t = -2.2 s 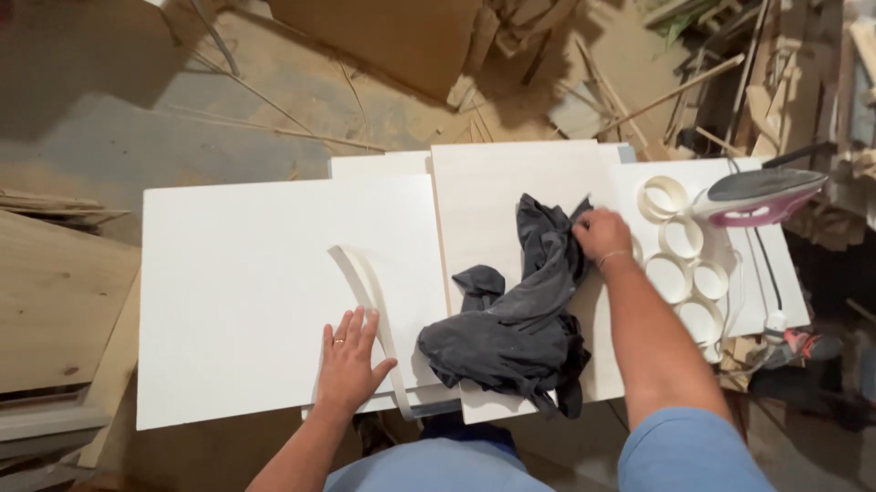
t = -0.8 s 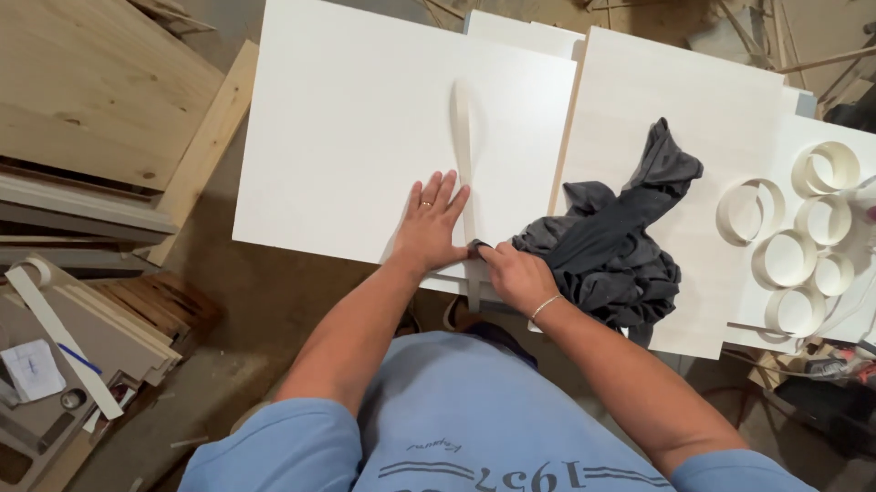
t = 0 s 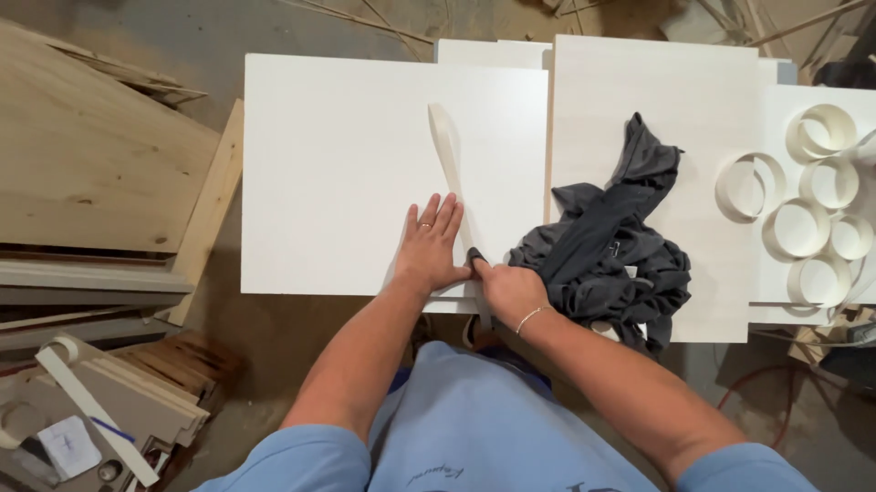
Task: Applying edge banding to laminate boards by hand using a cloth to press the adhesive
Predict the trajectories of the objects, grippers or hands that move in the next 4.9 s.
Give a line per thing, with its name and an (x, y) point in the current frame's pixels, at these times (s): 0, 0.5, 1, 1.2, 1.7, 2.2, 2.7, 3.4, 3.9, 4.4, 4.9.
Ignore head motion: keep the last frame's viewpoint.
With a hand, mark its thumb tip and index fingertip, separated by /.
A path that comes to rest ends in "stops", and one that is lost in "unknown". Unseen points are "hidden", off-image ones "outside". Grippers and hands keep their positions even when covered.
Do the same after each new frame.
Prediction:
dark grey cloth: (606, 250) (613, 247) (613, 241) (611, 242) (614, 248) (621, 240) (622, 240) (616, 239) (617, 240) (614, 247) (596, 260)
left hand: (468, 268)/(460, 204) (462, 269)/(459, 203) (465, 269)/(459, 204) (465, 269)/(458, 204) (467, 270)/(460, 205) (473, 265)/(458, 199) (476, 266)/(456, 195) (476, 265)/(456, 195) (481, 266)/(457, 194) (487, 268)/(459, 196) (488, 270)/(462, 197)
right hand: (485, 271)/(476, 259) (481, 256)/(469, 243) (485, 261)/(472, 249) (484, 263)/(469, 251) (480, 254)/(466, 244) (496, 253)/(476, 249) (492, 249)/(469, 245) (491, 239)/(467, 241) (486, 234)/(473, 224) (552, 218)/(550, 216) (583, 226)/(579, 223)

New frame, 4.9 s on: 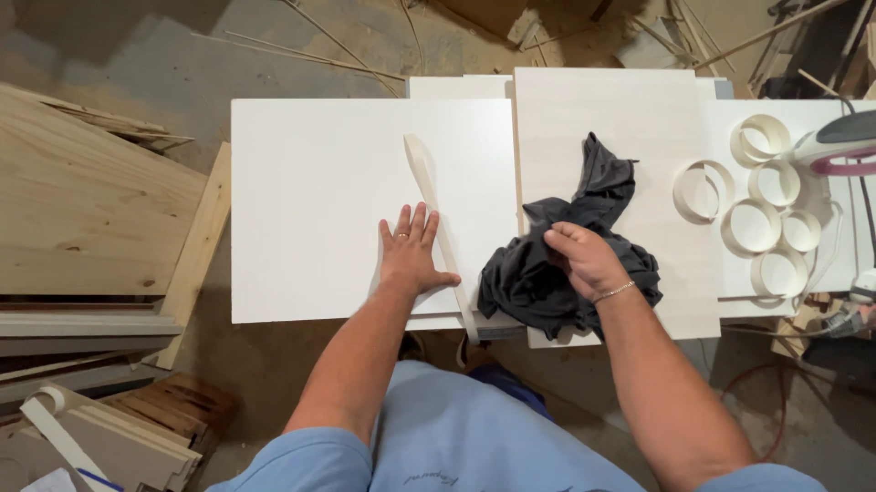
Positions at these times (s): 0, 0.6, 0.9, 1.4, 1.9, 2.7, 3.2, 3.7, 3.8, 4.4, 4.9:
dark grey cloth: (564, 267) (554, 257) (574, 254) (581, 252) stops
left hand: (464, 283)/(434, 218) (461, 281)/(433, 215) (462, 281)/(433, 216) (448, 280)/(432, 216) (449, 282)/(431, 218) (450, 282)/(430, 215) (450, 282)/(430, 216) (452, 283)/(429, 215) (451, 283)/(428, 216) stops
right hand: (549, 236)/(545, 234) (588, 213)/(584, 231) (473, 264)/(468, 260) (462, 270)/(447, 262) (467, 278)/(453, 270) (470, 275)/(450, 264) (465, 272)/(443, 259) (461, 255)/(435, 239) (463, 263)/(443, 251) (464, 272)/(444, 262) (452, 269)/(436, 249)

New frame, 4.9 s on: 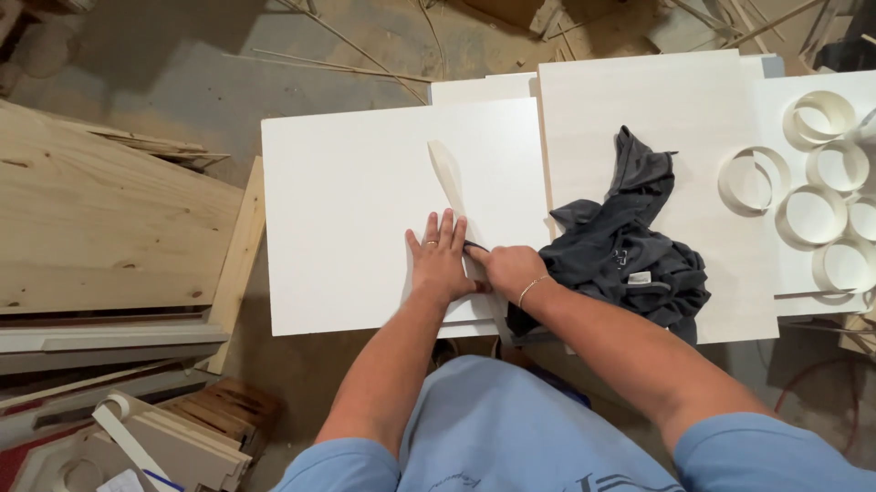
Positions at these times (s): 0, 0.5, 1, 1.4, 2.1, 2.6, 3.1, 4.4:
dark grey cloth: (624, 251) (625, 250) (627, 253) (627, 262) (606, 260) (607, 265) (616, 256) (622, 255)
left hand: (481, 287)/(463, 220) (485, 286)/(463, 222) (489, 289)/(463, 222) stops
right hand: (487, 273)/(470, 253) (499, 277)/(478, 267) (507, 286)/(486, 278) (492, 238)/(484, 227) (583, 235)/(575, 234) (617, 205)/(590, 216) (509, 282)/(508, 279) (517, 279)/(519, 277)

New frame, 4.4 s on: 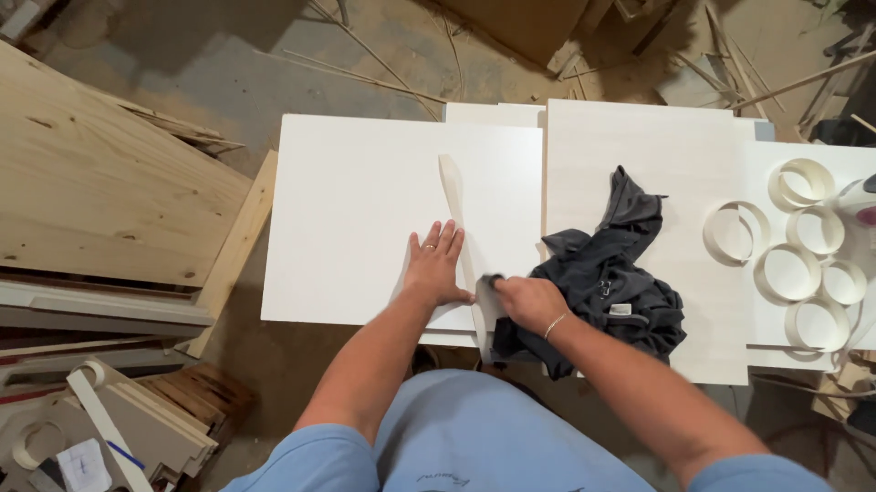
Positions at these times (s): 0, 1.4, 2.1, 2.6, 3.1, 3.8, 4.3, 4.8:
dark grey cloth: (602, 284) (587, 290) (587, 290) (587, 290) (567, 290) (397, 250) (414, 250) (414, 250)
long white edge banding strip: (467, 256) (425, 295) (432, 362) (431, 348) (351, 378) (332, 371) (370, 332) (462, 317)
left hand: (476, 301)/(460, 232) (440, 325)/(438, 313) (419, 381)/(414, 382) (437, 353)/(453, 343) (345, 349)/(371, 359) (331, 363)/(351, 370) (382, 349)/(389, 359) (482, 335)/(483, 347)
right hand: (501, 295)/(503, 294) (461, 320)/(460, 315) (488, 315)/(494, 321) (448, 367)/(445, 355) (537, 308)/(572, 279) (419, 271)/(433, 231) (607, 305)/(618, 287) (712, 243)/(721, 234)

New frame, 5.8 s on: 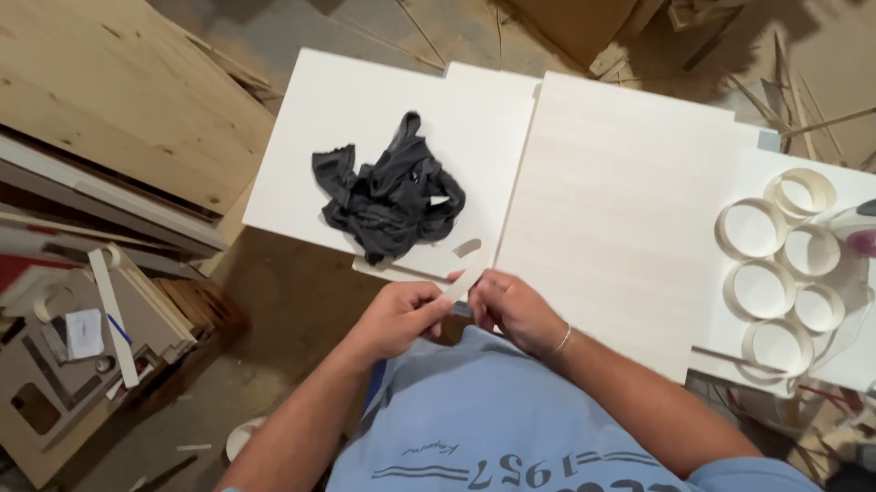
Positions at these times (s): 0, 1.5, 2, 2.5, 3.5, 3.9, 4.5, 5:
long white edge banding strip: (461, 284) (402, 322) (479, 330) (449, 380) (359, 369) (445, 372) (599, 425) (510, 199)
left hand: (448, 300)/(443, 317) (193, 305)/(193, 308) (149, 271)/(128, 284) (209, 267)/(194, 271) (297, 364)/(285, 370) (234, 316)/(223, 324) (249, 318)/(250, 334) (313, 359)/(312, 362)

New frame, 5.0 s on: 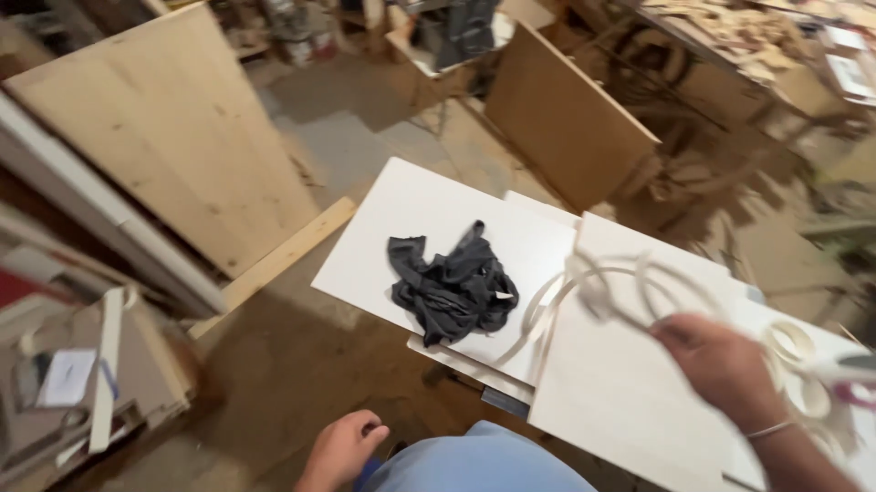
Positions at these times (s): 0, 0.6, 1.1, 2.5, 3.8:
long white edge banding strip: (609, 298) (598, 325) (601, 324) hidden hidden
left hand: (383, 431)/(378, 435) (476, 459)/(466, 464) (469, 462)/(456, 475) (159, 462)/(162, 476) outside
right hand: (657, 339)/(655, 338) (607, 378)/(605, 357) (594, 354)/(608, 366) (233, 307)/(254, 304) outside

